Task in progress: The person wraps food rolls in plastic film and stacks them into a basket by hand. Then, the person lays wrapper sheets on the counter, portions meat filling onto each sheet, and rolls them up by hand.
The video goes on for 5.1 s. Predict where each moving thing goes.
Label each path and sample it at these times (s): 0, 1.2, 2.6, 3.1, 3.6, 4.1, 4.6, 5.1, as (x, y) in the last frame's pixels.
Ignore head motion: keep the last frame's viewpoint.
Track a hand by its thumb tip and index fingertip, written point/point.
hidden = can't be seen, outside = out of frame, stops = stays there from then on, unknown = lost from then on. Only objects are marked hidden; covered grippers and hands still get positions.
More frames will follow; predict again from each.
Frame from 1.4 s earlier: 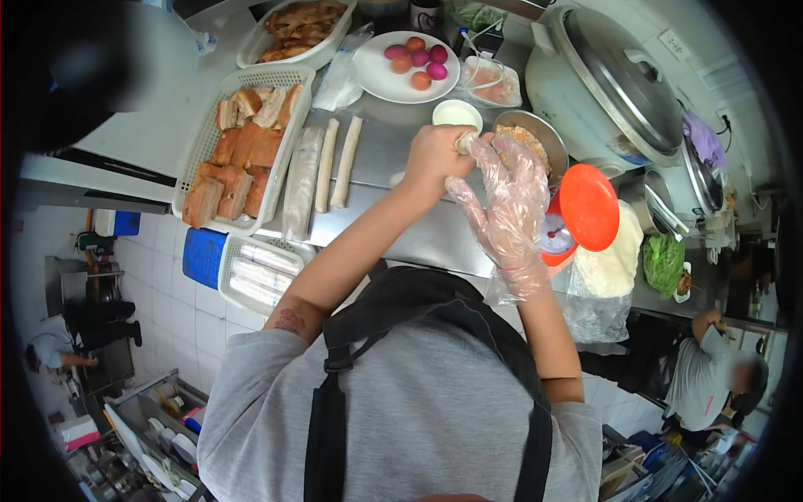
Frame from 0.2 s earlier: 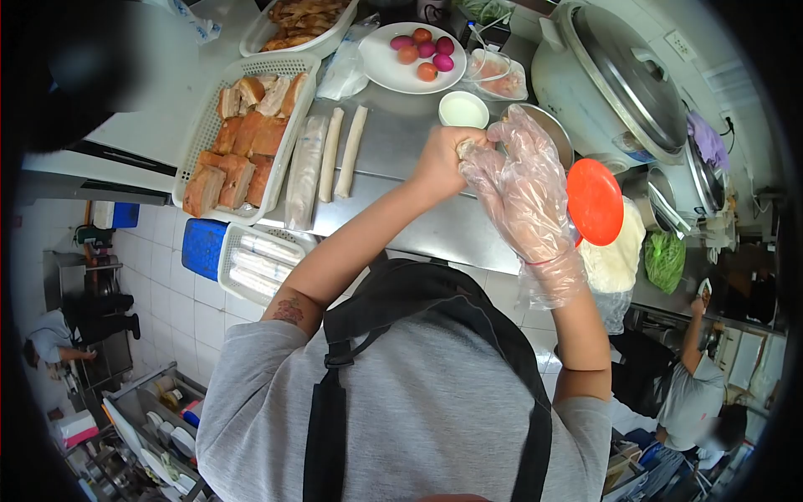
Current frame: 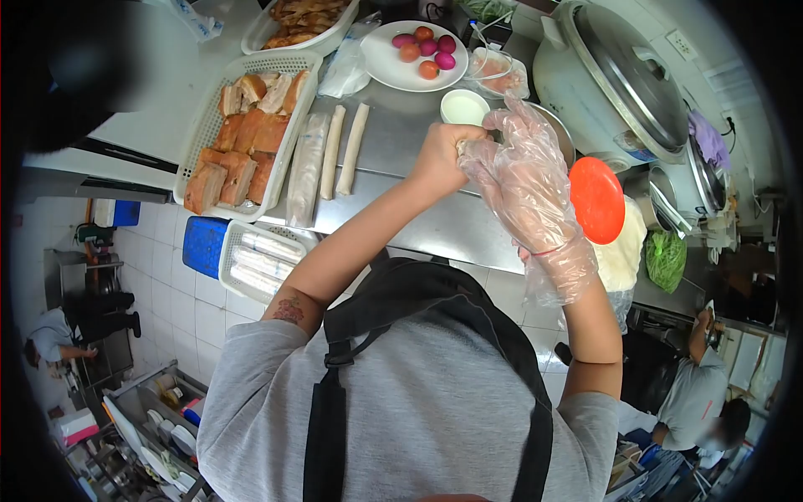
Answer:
pale spring roll: (464, 149) (489, 164) (421, 153) (431, 197) (460, 192) (462, 157) (471, 159) (474, 157)
left hand: (490, 155)/(480, 153) (509, 194)/(492, 181) (395, 91)/(395, 114) (398, 158)/(396, 153) (473, 200)/(479, 179) (481, 165)/(474, 163) (495, 166)/(485, 168) (492, 169)/(486, 170)
right hand: (477, 163)/(481, 151) (511, 174)/(498, 152) (413, 174)/(421, 168) (464, 226)/(465, 211) (451, 200)/(461, 176) (453, 202)/(468, 157) (479, 194)/(494, 162) (472, 199)/(483, 160)

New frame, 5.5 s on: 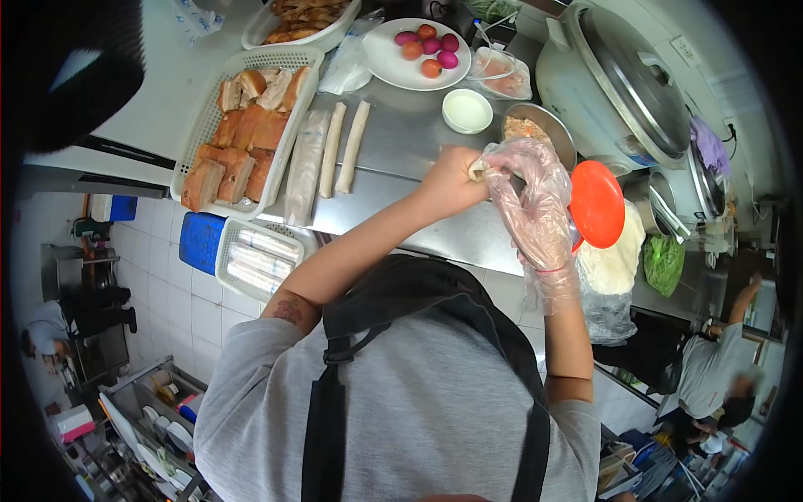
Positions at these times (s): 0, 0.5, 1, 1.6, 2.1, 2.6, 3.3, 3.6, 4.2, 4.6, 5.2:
pale spring roll: (478, 169) (479, 173) (447, 170) (418, 167) (382, 156) (359, 141) stops
left hand: (499, 182)/(497, 184) (503, 185)/(502, 176) (487, 183)/(494, 169) (423, 115)/(418, 130) (376, 92)/(372, 109) (339, 93)/(342, 75) (341, 84)/(344, 83) (357, 75)/(357, 73) (345, 65)/(342, 62) (346, 82)/(351, 74) (345, 68)/(347, 69)
right hand: (492, 178)/(493, 162) (485, 185)/(494, 171) (470, 187)/(484, 162) (405, 180)/(420, 139) (374, 193)/(383, 179) (356, 190)/(381, 159) (359, 179)/(365, 152) (360, 181)/(363, 159) (370, 193)/(363, 178) (372, 196)/(364, 182) (376, 202)/(368, 191)

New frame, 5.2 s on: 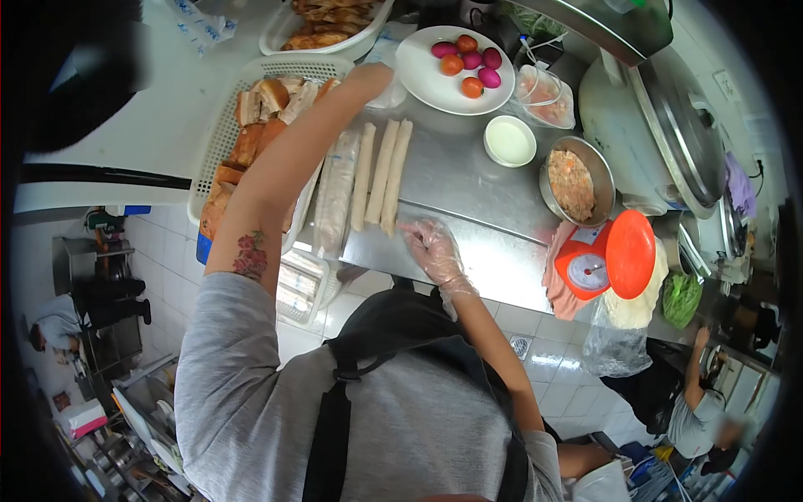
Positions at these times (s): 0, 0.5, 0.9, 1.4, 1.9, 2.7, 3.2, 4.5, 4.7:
clear plastic film sheet: (388, 75) (383, 70) (367, 85) (368, 157) (361, 179) (410, 172) (419, 187) (389, 222) (379, 215)
clear plastic film sheet: hidden hidden hidden hidden hidden (413, 163) (426, 179) (466, 29) (425, 35)
left hand: (377, 82)/(379, 83) (384, 74)/(373, 69) (370, 81)/(367, 68) (345, 158)/(352, 158) (332, 162)/(352, 152) (352, 197)/(373, 189) (386, 212)/(391, 213) (386, 211)/(378, 189) (371, 213)/(364, 190)
right hand: (411, 240)/(403, 228) (411, 239)/(403, 227) (412, 228)/(408, 217) (378, 195)/(404, 151) (405, 219)/(425, 180) (468, 277)/(493, 229) (518, 221)/(487, 216) (482, 40)/(491, 21) (431, 54)/(456, 15)

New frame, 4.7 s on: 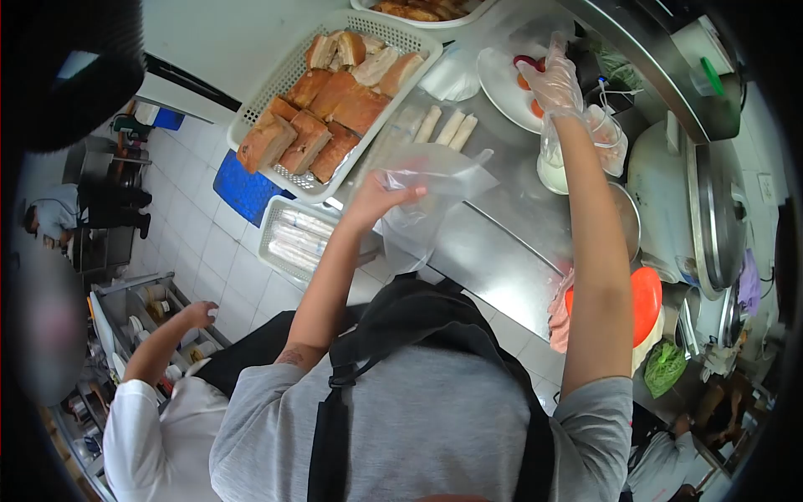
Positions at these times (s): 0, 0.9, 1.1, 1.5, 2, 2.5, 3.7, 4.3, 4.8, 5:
pale spring roll: (460, 136) (460, 136) (460, 136) (460, 136) (460, 136) (460, 136) (488, 165) (467, 259) (469, 260) (473, 266)
clear plastic film sheet: (427, 195) (498, 186) (479, 208) (487, 227) (510, 215) (489, 206) (497, 218) stops
clear plastic film sheet: (522, 45) (500, 71) stops
left hand: (421, 190)/(419, 167) (475, 167)/(493, 156) (480, 145)/(499, 153) (499, 182)/(517, 156) (545, 142)/(547, 99) (503, 141)/(505, 119) (507, 178)/(498, 133) (435, 251)/(436, 243) (429, 264)/(437, 256) (432, 260)/(437, 254)
right hand: (522, 64)/(554, 37) (524, 265)/(513, 247) (509, 265)/(501, 242) (494, 287)/(490, 282) (489, 291)/(492, 275) (515, 254)/(542, 228) (465, 226)/(480, 197) (487, 285)/(494, 263) (487, 284)/(502, 262) (489, 292)/(512, 263)

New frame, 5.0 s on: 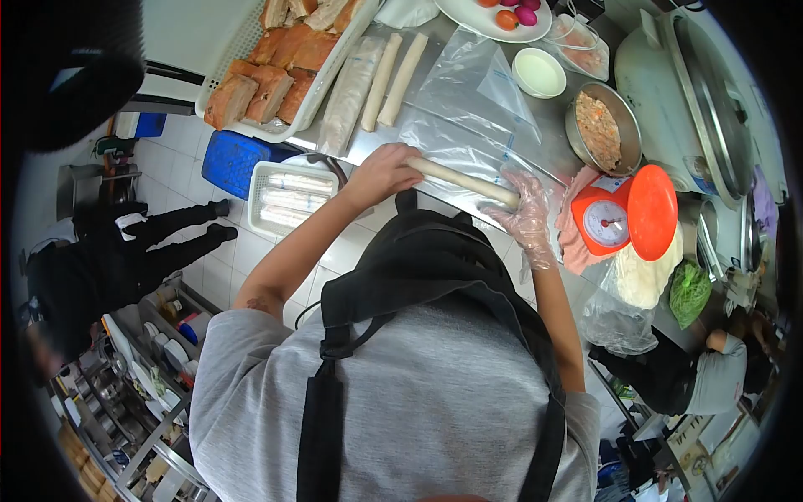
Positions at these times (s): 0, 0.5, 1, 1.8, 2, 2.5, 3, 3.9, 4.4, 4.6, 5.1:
pale spring roll: (459, 179) (460, 169) (461, 163) (465, 163) (454, 168) (450, 180) (455, 183) stops
pale spring roll: (401, 79) (401, 79) (401, 79) (401, 79) (401, 79) (401, 79) (401, 79) (409, 74) (468, 166) (464, 171) (460, 172)
left hand: (415, 182)/(418, 173) (424, 154)/(423, 146) (415, 134)/(408, 109) (431, 159)/(442, 145) (425, 168)/(437, 151) (408, 178)/(411, 162) (408, 168)/(405, 159) (408, 87)/(406, 65) (434, 167)/(447, 151) (435, 182)/(442, 151) (438, 189)/(452, 157)
right hand: (484, 208)/(503, 172) (500, 203)/(507, 186) (516, 182)/(520, 179) (462, 171)/(462, 156) (480, 185)/(482, 171) (500, 203)/(511, 196) (517, 189)/(526, 191) (501, 135)/(512, 98) (498, 190)/(495, 169) (495, 197)/(496, 172) (481, 204)/(480, 175)

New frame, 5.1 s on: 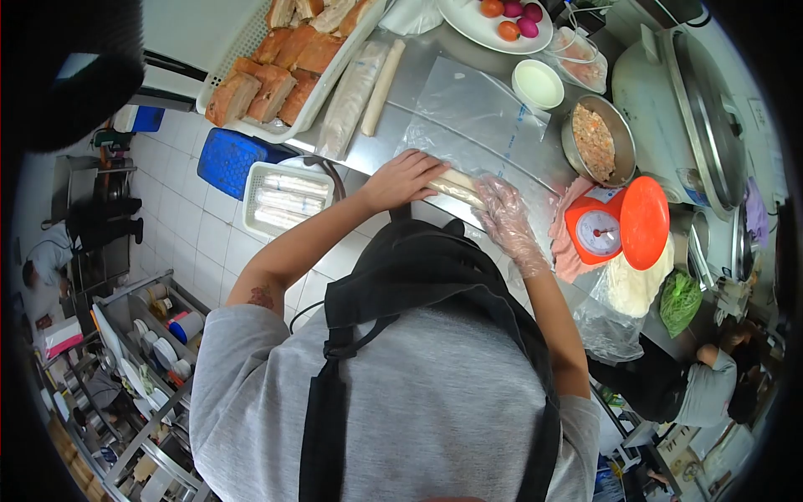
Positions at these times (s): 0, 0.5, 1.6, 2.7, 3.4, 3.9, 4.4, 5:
pale spring roll: (453, 191) (468, 165) (455, 150) (470, 161) (468, 155) (472, 156) (468, 163) (380, 193)
pale spring roll: (458, 179) (469, 161) (457, 147) (472, 156) (469, 152) (473, 153) (470, 160) (380, 193)
pale spring roll: (383, 87) (383, 87) (433, 95) (478, 139) (474, 141) (480, 147) (471, 169) (319, 212)
clear plastic film sheet: (474, 125) (480, 119) (464, 119) (478, 114) (477, 129) (476, 141) (470, 159) (379, 194)
left hand: (435, 195)/(450, 165) (441, 140)/(441, 128) (430, 101)/(447, 85) (454, 160)/(467, 135) (452, 117)/(464, 87) (447, 124)/(454, 121) (432, 160)/(452, 134) (366, 165)/(352, 176)
right hand: (477, 211)/(477, 183) (503, 169)/(511, 175) (497, 123)/(491, 91) (491, 177)/(503, 148) (518, 155)/(535, 152) (522, 154)/(526, 147) (506, 183)/(506, 152) (407, 215)/(404, 186)

